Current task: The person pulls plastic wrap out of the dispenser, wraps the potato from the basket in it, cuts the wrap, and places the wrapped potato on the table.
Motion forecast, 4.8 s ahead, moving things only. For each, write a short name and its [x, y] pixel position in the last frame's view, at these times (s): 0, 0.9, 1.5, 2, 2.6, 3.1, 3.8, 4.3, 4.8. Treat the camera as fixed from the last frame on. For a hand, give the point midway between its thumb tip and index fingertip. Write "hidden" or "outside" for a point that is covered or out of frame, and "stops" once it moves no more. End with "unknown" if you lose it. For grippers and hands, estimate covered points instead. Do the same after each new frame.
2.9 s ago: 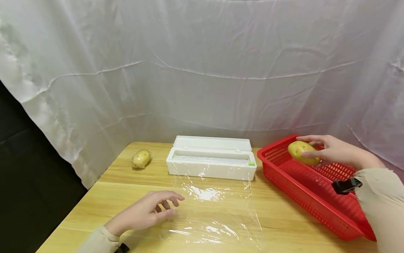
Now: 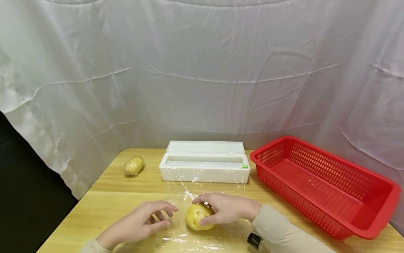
sheet of clear plastic wrap: [205, 214] [205, 214] [205, 214] [205, 214] [205, 214] [205, 214] [207, 214] [207, 210] [207, 203]
left hand: [174, 218] [176, 217] [176, 219] [175, 220] [174, 222] [171, 240] outside [163, 243] [164, 228]
right hand: [197, 212] [199, 213] [199, 212] [200, 212] [201, 214] [219, 218] [257, 252] [256, 244] [255, 228]

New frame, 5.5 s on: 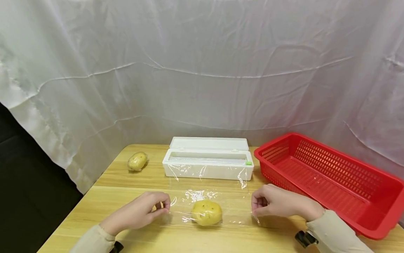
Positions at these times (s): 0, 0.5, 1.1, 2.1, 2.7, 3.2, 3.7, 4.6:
left hand: [169, 212] [170, 212] [175, 213] [184, 220] [183, 215] [186, 214] [191, 216] [206, 213]

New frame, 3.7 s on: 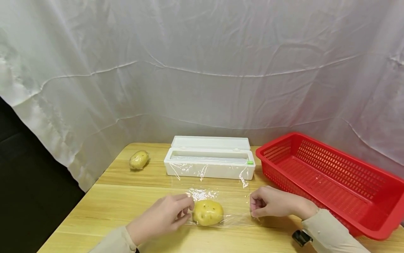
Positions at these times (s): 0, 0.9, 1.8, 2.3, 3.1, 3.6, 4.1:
yellow potato: [208, 212] [209, 212] [208, 211] [208, 210] [209, 208] [208, 205] [208, 197]
sheet of clear plastic wrap: [212, 198] [213, 198] [211, 195] [211, 194] [210, 193] [210, 192] [209, 188]
left hand: [192, 215] [207, 212] [205, 209] [206, 205] [203, 210] [202, 206] [202, 198]
right hand: [254, 214] [254, 214] [219, 222] [218, 215] [218, 211] [217, 207] [214, 198]

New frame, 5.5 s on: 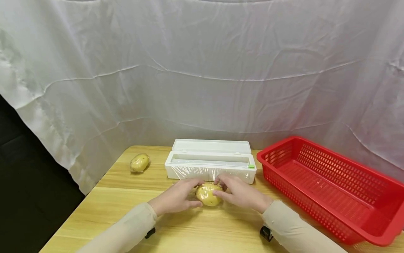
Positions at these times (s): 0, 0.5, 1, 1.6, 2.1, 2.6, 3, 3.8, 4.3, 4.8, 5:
sheet of clear plastic wrap: [210, 187] [210, 187] [210, 186] [211, 188] [211, 187] [211, 187] [211, 187] [220, 190] [228, 192] stops
left hand: [205, 195] [205, 193] [203, 189] [207, 193] [205, 191] [203, 191] [204, 191] [207, 189] [223, 180] [236, 175] [238, 174]
right hand: [215, 189] [214, 187] [214, 186] [215, 183] [216, 188] [216, 186] [217, 186] [233, 185] [251, 182] [251, 173] [249, 170]

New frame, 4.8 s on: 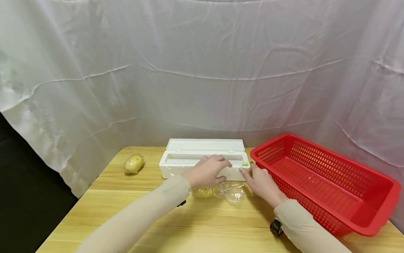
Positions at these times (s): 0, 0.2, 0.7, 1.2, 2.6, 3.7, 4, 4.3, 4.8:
left hand: [230, 173] [232, 172] [234, 172] [233, 174] [242, 165] stops

